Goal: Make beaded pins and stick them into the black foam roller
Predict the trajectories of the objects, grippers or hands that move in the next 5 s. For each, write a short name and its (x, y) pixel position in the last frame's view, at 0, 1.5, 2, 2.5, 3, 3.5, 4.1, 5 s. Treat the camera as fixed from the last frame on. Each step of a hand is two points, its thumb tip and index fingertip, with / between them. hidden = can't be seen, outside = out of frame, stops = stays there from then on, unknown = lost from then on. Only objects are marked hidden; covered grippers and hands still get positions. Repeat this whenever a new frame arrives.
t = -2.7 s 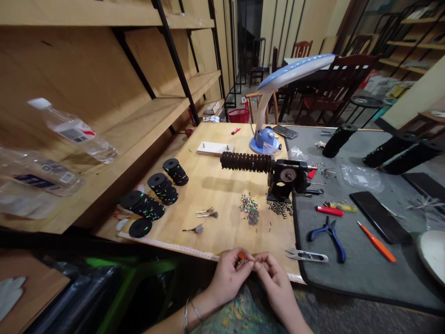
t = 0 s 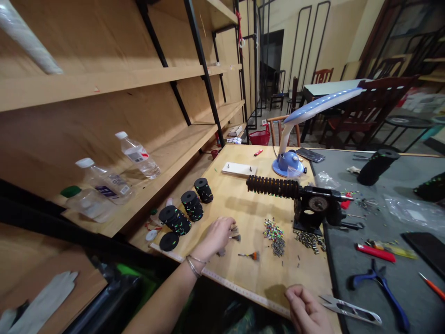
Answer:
grey-tufted threader bundle with white stem: hidden (278, 317) (285, 314) (285, 317) (286, 319) stops
left hand: (229, 231)/(237, 226) (293, 311)/(277, 306) (294, 313)/(285, 298) (293, 301)/(281, 301) (298, 306)/(285, 308) (299, 308)/(286, 311) (299, 304)/(286, 307) (296, 298)/(286, 304)
right hand: (288, 290)/(285, 300) (283, 300)/(278, 304) (292, 298)/(290, 309) (299, 296)/(294, 303) (295, 296)/(290, 296) (292, 299)/(289, 307) (299, 296)/(296, 303) (294, 296)/(291, 309)

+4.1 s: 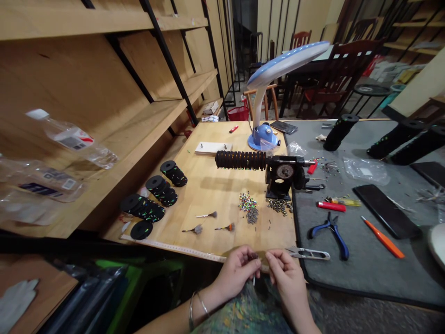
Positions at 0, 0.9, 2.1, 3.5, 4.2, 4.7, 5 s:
grey-tufted threader bundle with white stem: (254, 275) (256, 273) (249, 266) (252, 265) (248, 265) (245, 260) (244, 257)
left hand: (265, 258)/(256, 263) (262, 255)/(256, 260) (251, 259)/(252, 263) (256, 264)/(257, 269) (258, 264)/(258, 267) (247, 250)/(252, 250) (237, 238)/(241, 237)
right hand: (265, 252)/(264, 257) (261, 253)/(260, 263) (257, 260)/(261, 272) (266, 252)/(266, 260) (263, 256)/(262, 263) (258, 269)/(261, 278) (263, 261)/(266, 271)

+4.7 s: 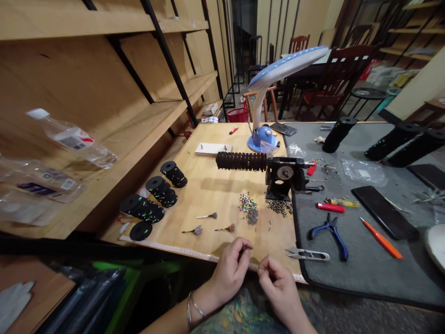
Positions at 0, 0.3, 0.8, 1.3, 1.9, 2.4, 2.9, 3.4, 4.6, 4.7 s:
grey-tufted threader bundle with white stem: (246, 261) (244, 258) (241, 253) (241, 248) (243, 249) (243, 250) (233, 229) (224, 214) stops
left hand: (248, 251)/(253, 251) (238, 239)/(242, 238) (258, 255)/(257, 256) (258, 249)/(254, 253) (257, 250)/(256, 255) (255, 247)/(254, 253) (224, 208)/(229, 208) (254, 230)/(256, 230) (262, 249)/(254, 247) (262, 249)/(254, 247)
right hand: (258, 270)/(262, 279) (263, 262)/(267, 272) (264, 263)/(264, 271) (264, 264)/(264, 272) (272, 260)/(269, 244) (259, 254)/(261, 264) (272, 253)/(270, 262) (276, 252)/(274, 261) (263, 254)/(263, 266) (262, 254)/(262, 266)

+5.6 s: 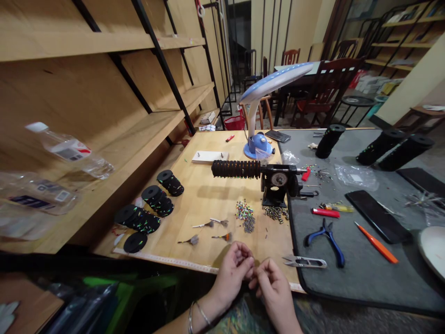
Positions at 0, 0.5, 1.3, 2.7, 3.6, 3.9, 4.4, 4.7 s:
left hand: (255, 257)/(248, 255) (255, 257)/(248, 255) (250, 266)/(256, 261) (250, 254)/(246, 259) (236, 324)/(229, 323) outside (237, 310)/(234, 321) (224, 289)/(228, 305)
right hand: (256, 264)/(257, 277) (256, 264)/(256, 276) (254, 260)/(252, 268) (252, 266)/(248, 270) (263, 232)/(258, 231) (262, 213)/(259, 214) (251, 290)/(239, 263) (232, 298)/(223, 283)

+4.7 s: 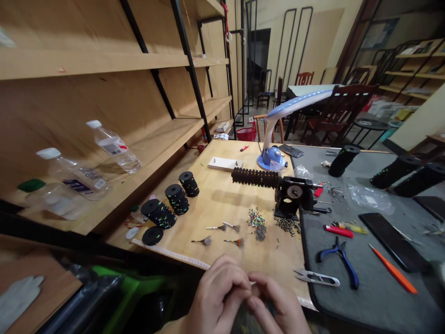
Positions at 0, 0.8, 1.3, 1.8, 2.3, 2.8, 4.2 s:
grey-tufted threader bundle with white stem: (232, 226) (236, 227) (235, 226) (256, 301) (260, 300) (264, 298) (265, 299)
left hand: (248, 285)/(251, 301) (232, 228)/(240, 226) (240, 225)/(241, 227) (269, 282)/(260, 282) (272, 280)/(262, 284) (272, 279)/(264, 282) (271, 279)/(265, 278)
right hand: (250, 298)/(242, 282) (269, 281)/(267, 293) (275, 281)/(271, 290) (272, 276)/(269, 283) (269, 277)/(264, 282) (271, 274)/(267, 284) (272, 276)/(269, 287)

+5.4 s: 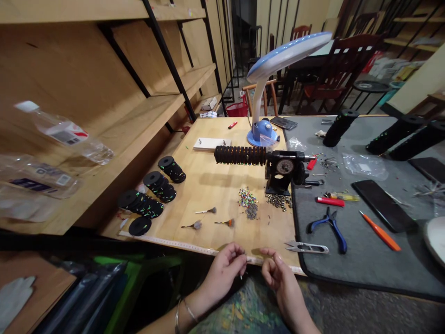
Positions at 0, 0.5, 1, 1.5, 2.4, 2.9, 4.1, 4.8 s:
grey-tufted threader bundle with white stem: (243, 272) (248, 281) (253, 270) (250, 268) (245, 258) (246, 259) (249, 259) (250, 261)
left hand: (250, 253)/(244, 260) (258, 270)/(253, 271) (259, 254)/(256, 257) (258, 251)/(252, 255) (252, 252)/(250, 255) (253, 253)/(250, 256) (252, 258)/(253, 262) (255, 262)/(254, 263)

